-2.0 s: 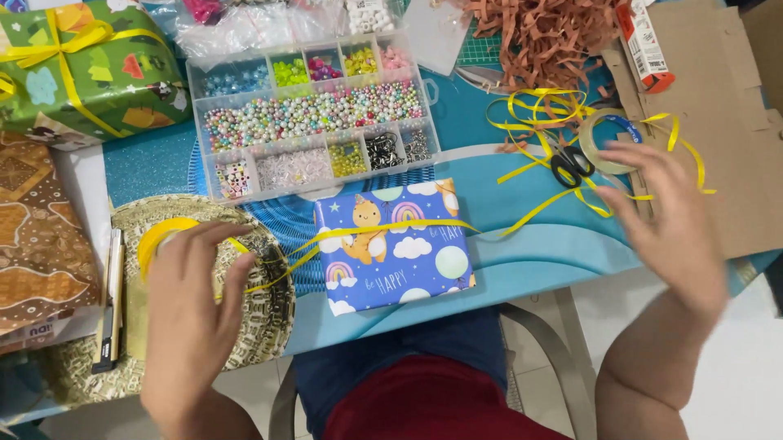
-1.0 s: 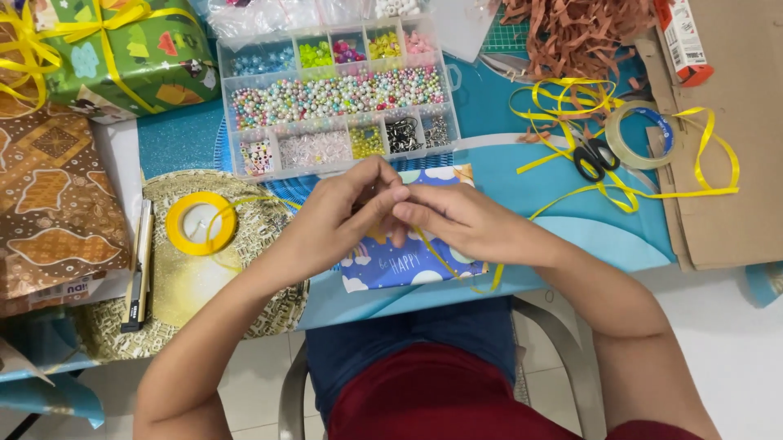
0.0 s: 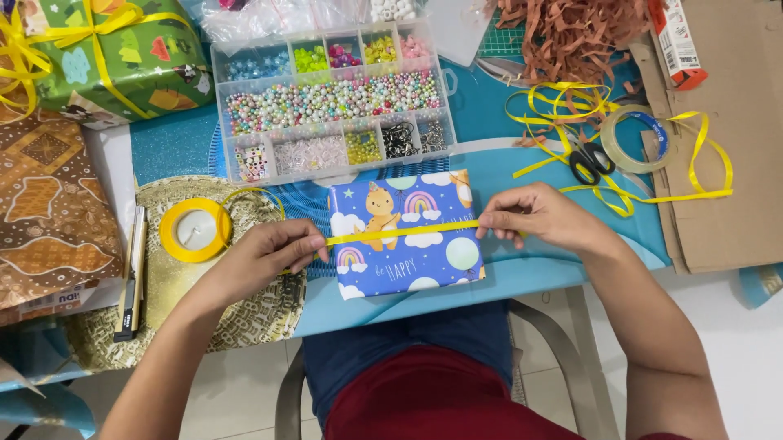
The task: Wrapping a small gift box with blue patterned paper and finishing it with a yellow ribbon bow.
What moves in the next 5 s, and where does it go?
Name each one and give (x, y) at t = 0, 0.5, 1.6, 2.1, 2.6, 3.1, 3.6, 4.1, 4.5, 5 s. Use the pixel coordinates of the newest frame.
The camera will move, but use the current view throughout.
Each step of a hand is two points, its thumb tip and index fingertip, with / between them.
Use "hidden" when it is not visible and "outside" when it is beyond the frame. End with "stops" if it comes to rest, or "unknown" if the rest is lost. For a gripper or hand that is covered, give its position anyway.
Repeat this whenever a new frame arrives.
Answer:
blue patterned gift box: (406, 235) (406, 235) (411, 254) (420, 255) (417, 242) stops
length of yellow ribbon: (404, 231) (405, 230) (413, 282) (205, 251) (332, 238) (293, 216) (428, 80) (471, 93) (456, 144) (427, 236)
left hand: (321, 237)/(323, 263) (332, 245)/(334, 255) (346, 258)/(331, 197) (342, 248)/(357, 253) (319, 251)/(295, 248) (300, 221)/(314, 230) (438, 125)/(430, 96) (504, 132)/(496, 62) (446, 142)/(436, 150) (424, 422)/(402, 421)
right hand: (481, 219)/(482, 232) (475, 226)/(471, 229) (475, 241)/(468, 226) (480, 227)/(470, 221) (501, 216)/(513, 210) (546, 178)/(553, 210) (544, 110)/(468, 90) (442, 158)/(453, 136) (463, 155)/(469, 129) (428, 106)/(432, 98)

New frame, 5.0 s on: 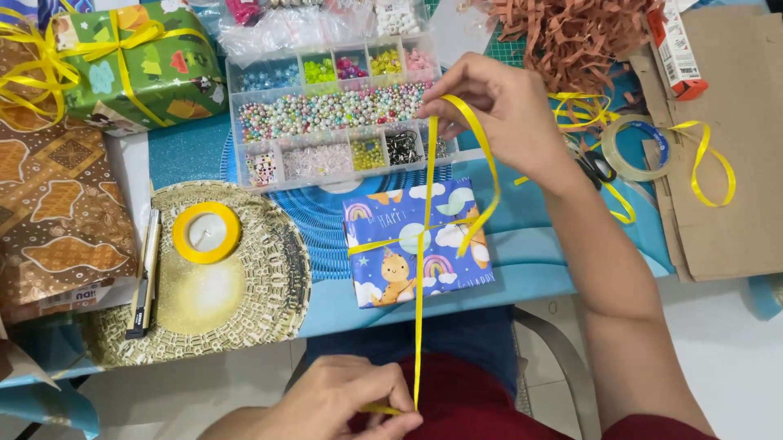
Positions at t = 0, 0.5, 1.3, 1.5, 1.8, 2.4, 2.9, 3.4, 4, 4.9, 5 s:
blue patterned gift box: (417, 243) (417, 243) (417, 243) (417, 243) (417, 243) (417, 243) (420, 248) (393, 256) (419, 228) stops
length of yellow ribbon: (425, 231) (425, 224) (426, 226) (425, 239) (428, 239) (423, 233) (431, 248) (380, 248) (408, 223) (413, 229) (417, 227)
left hand: (419, 413)/(398, 411) (423, 377)/(413, 323) (417, 284)/(408, 289) (430, 316)/(433, 304) (435, 322)/(444, 322) (419, 309)/(425, 308) (400, 311)/(406, 306) (336, 266)/(326, 223) (329, 240)/(334, 237) (373, 211)/(390, 202) (407, 219)/(415, 196)
right hand: (427, 108)/(430, 101) (484, 109)/(459, 66) (431, 201)/(436, 197) (424, 204)/(432, 193) (420, 184)/(427, 178) (419, 172)/(426, 181) (438, 189)/(442, 197) (467, 232)/(474, 231) (466, 216)/(477, 220) (475, 198)/(459, 194) (447, 204)/(433, 187)

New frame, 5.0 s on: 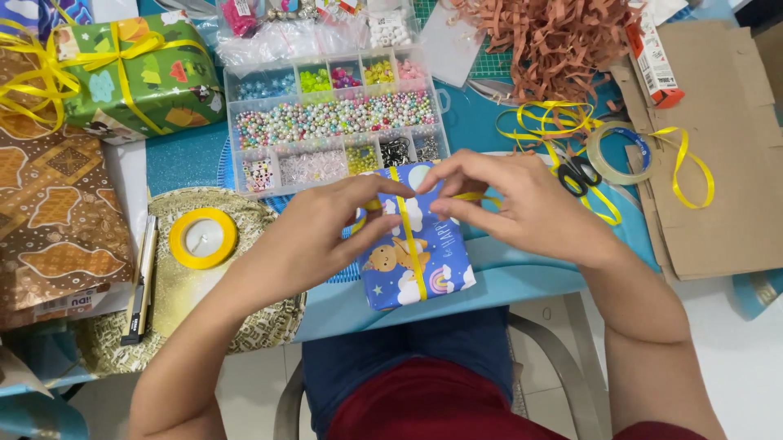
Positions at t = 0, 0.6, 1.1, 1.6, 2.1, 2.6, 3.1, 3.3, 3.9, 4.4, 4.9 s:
length of yellow ribbon: (409, 230) (407, 211) (406, 211) (407, 211) (401, 202) (401, 204) (407, 219) stops
left hand: (399, 222)/(407, 201) (390, 190)/(390, 205) (385, 203)/(386, 150) (373, 151)/(410, 164) (388, 196)/(399, 176) (393, 208)/(403, 199) (388, 193)/(389, 191) (384, 190)/(384, 188) (334, 196)/(329, 193) (370, 204)/(361, 201) (352, 208)/(358, 210)
right hand: (437, 208)/(423, 192) (417, 203)/(424, 184) (405, 200)/(391, 177) (406, 205)/(392, 189) (411, 194)/(400, 201) (412, 200)/(404, 202) (436, 235)/(417, 232) (438, 245)/(419, 241) (447, 232)/(424, 231) (444, 237)/(424, 231) (452, 235)/(429, 238)

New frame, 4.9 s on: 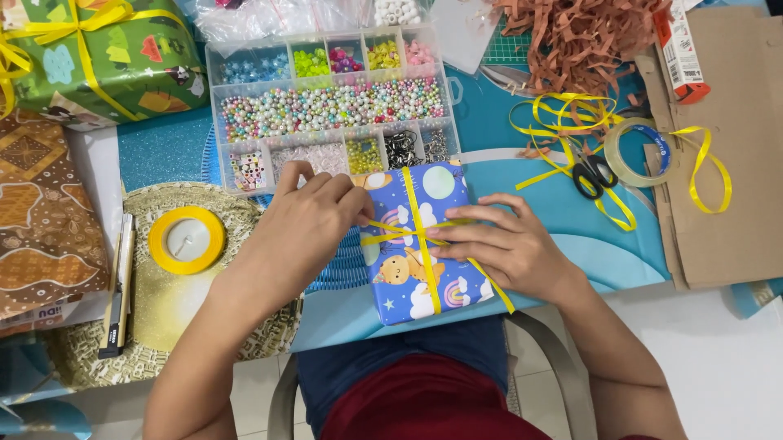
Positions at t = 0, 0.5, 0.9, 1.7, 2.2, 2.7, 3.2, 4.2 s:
left hand: (354, 215)/(360, 217) (429, 236)/(428, 240) (414, 252)/(410, 250) (417, 235)/(420, 229) (425, 235)/(428, 232) (422, 230)/(424, 226) stops
right hand: (464, 249)/(438, 250) (458, 250)/(441, 251) (458, 250)/(440, 252) (459, 251)/(442, 253) (468, 243)/(448, 241) (510, 201)/(500, 194) (468, 235)/(472, 233) (437, 252)/(435, 248)

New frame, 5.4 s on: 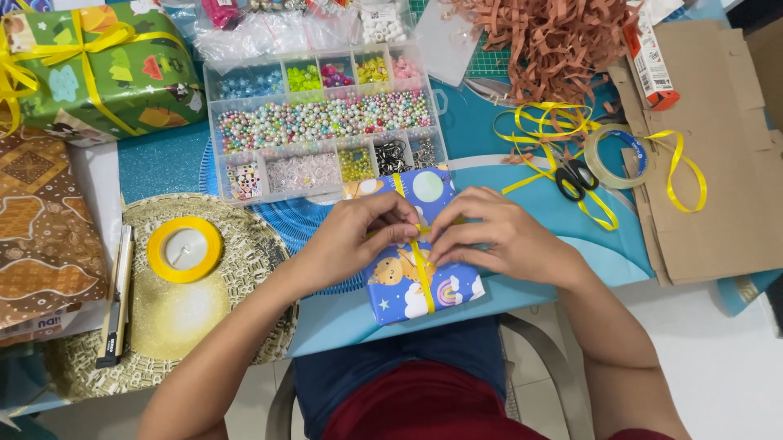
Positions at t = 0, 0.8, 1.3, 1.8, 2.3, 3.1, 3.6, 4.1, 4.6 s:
length of yellow ribbon: (417, 238) (415, 227) (412, 232) (407, 222) (403, 218) (403, 218) (401, 222) stops
left hand: (413, 229)/(416, 225) (408, 225)/(409, 225) (405, 235)/(391, 216) (403, 231)/(388, 206) (401, 229)/(389, 203) stops
right hand: (433, 260)/(429, 260) (424, 232)/(422, 227) (422, 225)/(421, 223) (409, 219)/(414, 208) (405, 227)/(407, 218) (411, 218)/(408, 221) (409, 225)/(408, 225) (409, 219)/(409, 221) (413, 216)/(431, 223)

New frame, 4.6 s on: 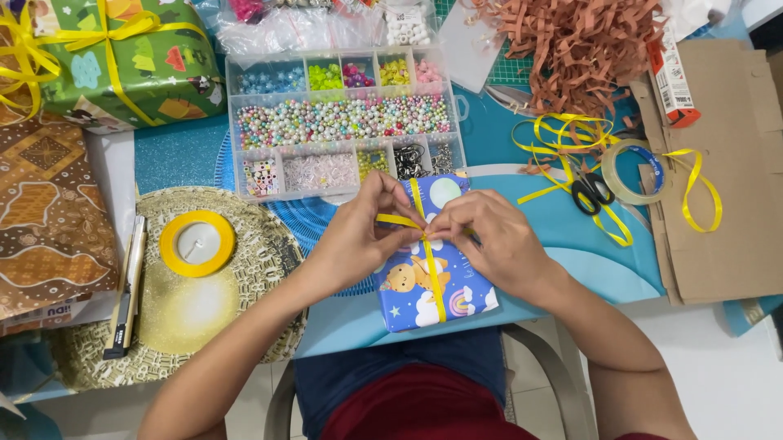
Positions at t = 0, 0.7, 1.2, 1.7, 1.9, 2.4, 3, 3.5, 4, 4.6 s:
blue patterned gift box: (429, 251) (429, 251) (429, 251) (429, 251) (429, 251) (429, 251) (429, 251) (429, 251) (438, 265) (440, 269)
length of yellow ribbon: (425, 232) (425, 230) (424, 233) (425, 238) (428, 241) (430, 241) (434, 239) (439, 239) (433, 257) (425, 266)
left hand: (420, 237)/(406, 205) (417, 223)/(413, 200) (420, 230)/(412, 195) (419, 229)/(406, 197) (419, 227)/(406, 199) (413, 221)/(403, 200) (411, 218)/(402, 200) (409, 220)/(404, 202) (405, 265)/(382, 221) (400, 275)/(398, 249)
right hand: (433, 224)/(451, 233) (436, 222)/(446, 248) (433, 229)/(438, 242) (435, 266)/(440, 265) (434, 277)/(442, 273) (446, 283)/(453, 285) (466, 284)/(480, 300) (476, 280)/(482, 298) (500, 287)/(510, 254) (445, 289)/(434, 276)

